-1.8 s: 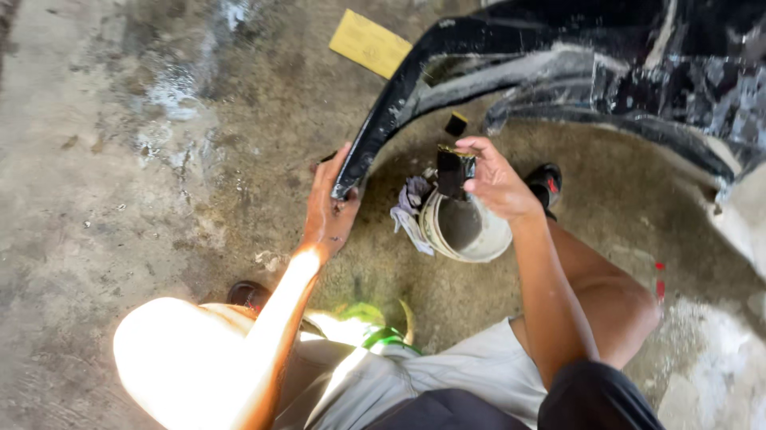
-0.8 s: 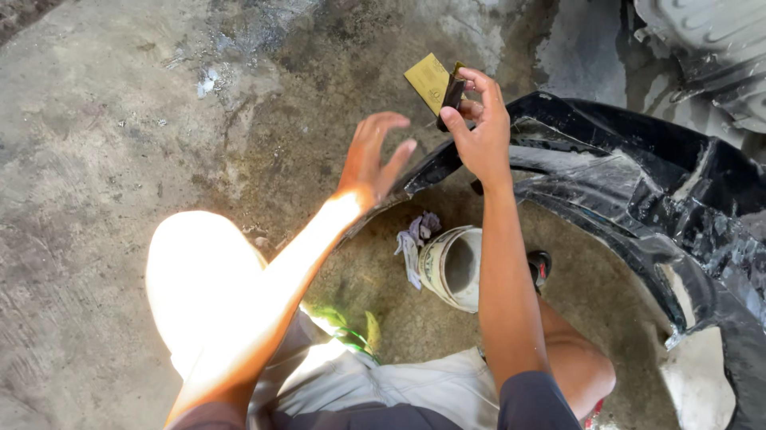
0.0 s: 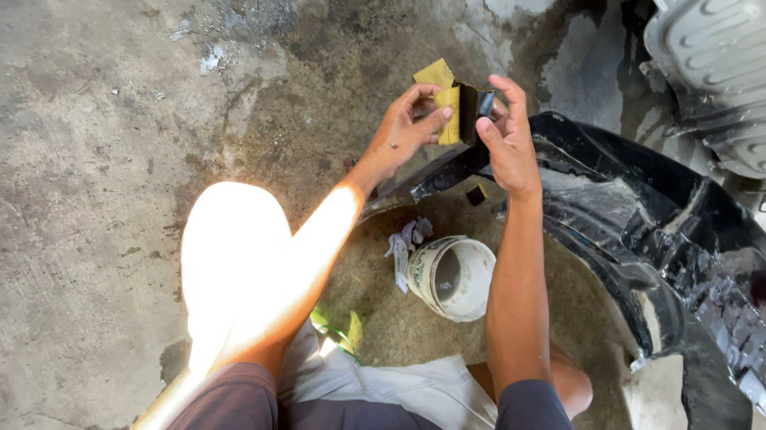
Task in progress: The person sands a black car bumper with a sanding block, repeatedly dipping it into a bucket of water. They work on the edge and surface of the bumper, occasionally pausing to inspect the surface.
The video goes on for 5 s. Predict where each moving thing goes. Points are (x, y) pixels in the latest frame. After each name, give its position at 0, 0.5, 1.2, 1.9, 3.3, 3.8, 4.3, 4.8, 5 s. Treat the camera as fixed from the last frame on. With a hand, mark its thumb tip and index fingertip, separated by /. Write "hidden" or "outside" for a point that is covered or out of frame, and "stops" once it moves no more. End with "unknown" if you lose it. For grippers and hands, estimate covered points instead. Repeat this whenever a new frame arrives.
sanding block wrapped in black and yellow sandpaper: (464, 115) (459, 116) (452, 117) (444, 118) (446, 109) (450, 112) (437, 120) stops
left hand: (447, 115)/(442, 98) (420, 117)/(424, 110) (441, 122)/(427, 108) (448, 115)/(436, 104) (420, 112)/(410, 100) (402, 102)/(422, 103) (428, 129)/(416, 98) (432, 133)/(424, 110) (433, 132)/(421, 93)
right hand: (478, 122)/(493, 80) (473, 120)/(492, 83) (457, 123)/(479, 85) (455, 124)/(474, 85) (452, 119)/(497, 75) (447, 121)/(494, 76) (450, 127)/(480, 89) (447, 123)/(469, 96) (450, 124)/(469, 98)

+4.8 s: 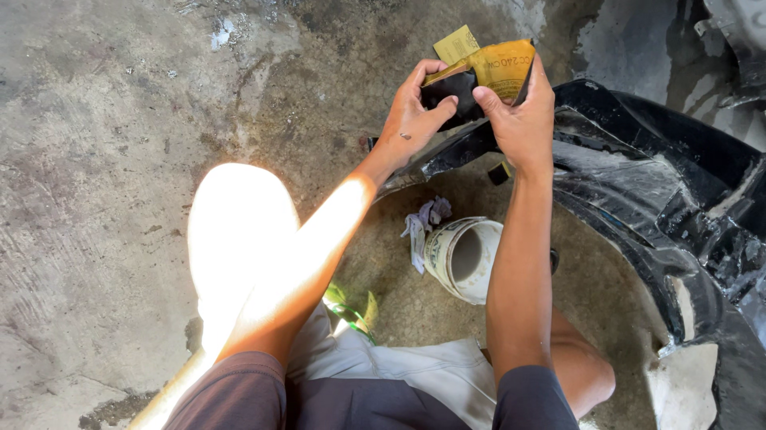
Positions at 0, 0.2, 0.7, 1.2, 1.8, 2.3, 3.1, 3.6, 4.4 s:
sanding block wrapped in black and yellow sandpaper: (470, 87) (470, 87) (467, 88) (466, 92) (459, 91) (414, 87) (386, 86) (382, 81) (388, 79)
left hand: (458, 99)/(450, 73) (460, 97)/(448, 52) (452, 84)/(444, 72) (460, 85)/(437, 59) (454, 84)/(446, 73) (414, 77)/(405, 58) (394, 75)/(372, 64) (384, 60)/(364, 48) (374, 57)/(360, 55)
right hand: (475, 86)/(501, 56) (480, 87)/(501, 58) (478, 93)/(501, 59) (478, 94)/(498, 67) (479, 94)/(479, 78) (449, 97)/(449, 82) (416, 101)/(413, 80) (413, 96)/(408, 79) (391, 104)/(402, 80)

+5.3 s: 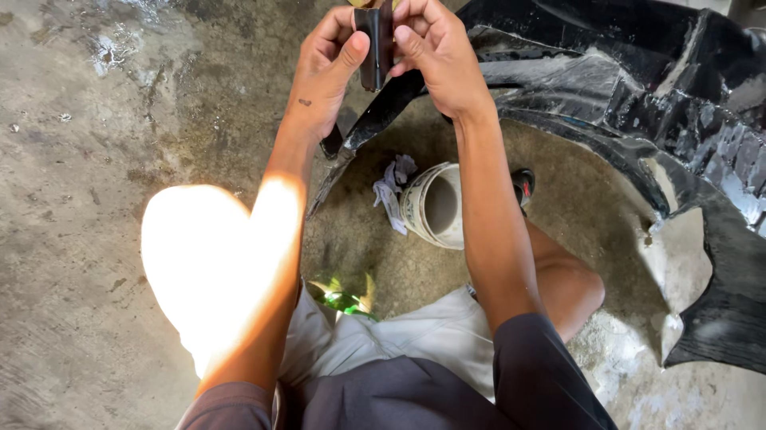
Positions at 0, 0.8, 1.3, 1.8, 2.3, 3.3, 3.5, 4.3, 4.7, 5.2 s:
sanding block wrapped in black and yellow sandpaper: (375, 43) (417, 83) (413, 77) (417, 59) (479, 108) (492, 174) (432, 114) (449, 84) (390, 149) (423, 105)
black car bumper: (646, 107) (646, 107) (646, 107) (646, 107) (646, 107) (616, 88) (618, 88) (605, 92) (605, 92) (598, 96)
left hand: (361, 41)/(372, 31) (385, 58)/(382, 43) (385, 55)/(361, 53) (422, 104)/(401, 50) (412, 128)/(392, 64) (380, 170)/(372, 122) (384, 167)/(376, 120) (392, 166)/(388, 110) stops
right hand: (397, 38)/(392, 19) (446, 105)/(431, 57) (440, 108)/(433, 54) (441, 97)/(434, 42) (495, 137)/(499, 90) (486, 171)/(494, 158) (442, 145)/(456, 122) (420, 129)/(429, 111) (401, 150)/(404, 129) (407, 143)/(413, 125)

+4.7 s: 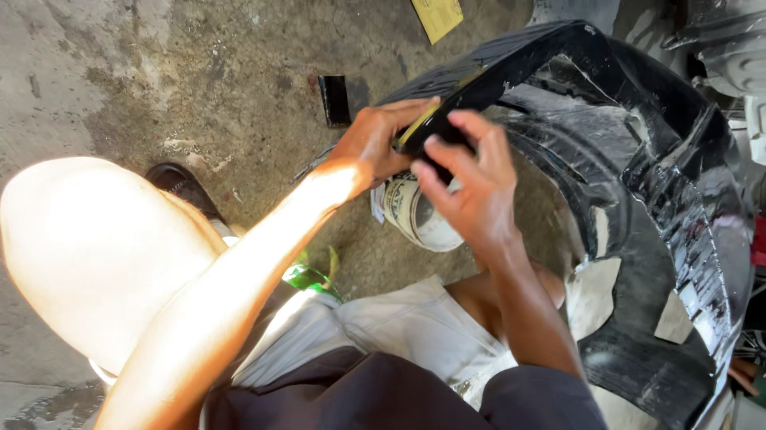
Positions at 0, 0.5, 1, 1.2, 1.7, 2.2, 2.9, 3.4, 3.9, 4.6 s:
sanding block wrapped in black and yellow sandpaper: (436, 136) (484, 102) (498, 102) (436, 133) (428, 158) (459, 117) (437, 142) (532, 97) (534, 74) (575, 82)
black car bumper: (658, 149) (649, 153) (704, 189) (715, 189) (710, 182) (700, 196) (714, 193) (715, 188) (714, 174) (730, 185)
left hand: (423, 157)/(441, 98) (420, 158)/(441, 99) (409, 157)/(433, 101) (406, 161)/(429, 105) (400, 163)/(425, 107) (406, 163)/(431, 106) (408, 162)/(434, 107) (411, 167)/(434, 109) (412, 168)/(434, 110) (415, 173)/(439, 114)
right hand: (445, 141)/(459, 121) (452, 135)/(468, 119) (448, 141)/(470, 119) (433, 157)/(452, 134) (435, 160)/(453, 137) (446, 153)/(464, 136) (445, 154)/(464, 132) (499, 102)/(514, 87) (505, 98)/(523, 86) (562, 74)/(579, 78)

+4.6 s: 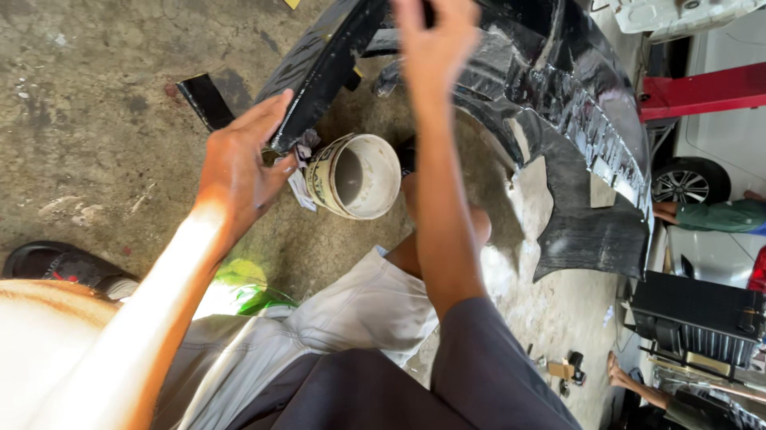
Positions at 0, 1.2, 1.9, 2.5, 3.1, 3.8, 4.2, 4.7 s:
sanding block wrapped in black and yellow sandpaper: (425, 12) (525, 39) (445, 1) (311, 102) (300, 107) (304, 132) (403, 108) (358, 198)
black car bumper: (551, 84) (537, 61) (537, 80) (538, 71) (534, 83) (533, 77) stops
left hand: (294, 160)/(289, 90) (291, 160)/(291, 92) (284, 156)/(280, 86) (286, 155)/(281, 82) (297, 150)/(291, 83) (292, 145)/(287, 69) (272, 139)/(313, 77) (258, 159)/(310, 101)
right hand: (410, 7)/(427, 6) (514, 14)/(529, 13) outside (325, 101)/(330, 78) (315, 124)/(318, 98) (320, 141)/(321, 117) (396, 123)/(404, 109) (339, 192)/(349, 184)

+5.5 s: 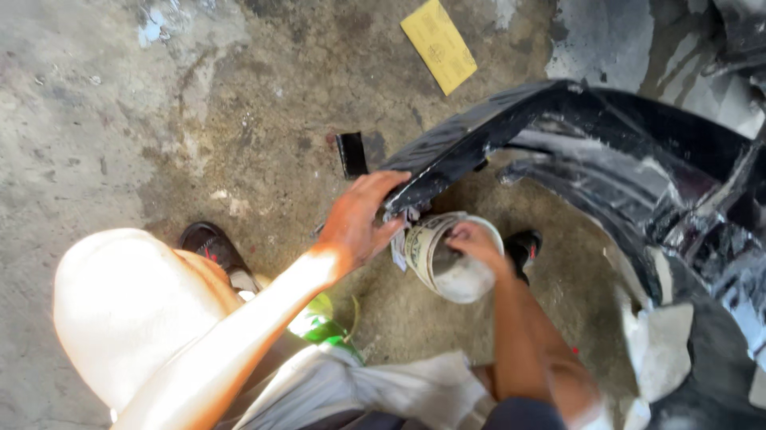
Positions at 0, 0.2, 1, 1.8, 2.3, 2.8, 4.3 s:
sanding block wrapped in black and yellow sandpaper: (454, 241) (520, 218) (435, 190) (485, 165) (522, 167) (477, 183) (520, 162)
left hand: (402, 221)/(406, 169) (409, 219)/(416, 171) (422, 205)/(431, 157) (421, 206)/(434, 161) (423, 210)/(436, 165) (425, 209)/(435, 162) (426, 215)/(439, 167)
right hand: (443, 241)/(448, 232) (505, 233)/(512, 214) (429, 224)/(438, 202) (493, 192)/(497, 182) (508, 191)/(509, 185) (507, 201)/(510, 194) (527, 185)/(521, 188)

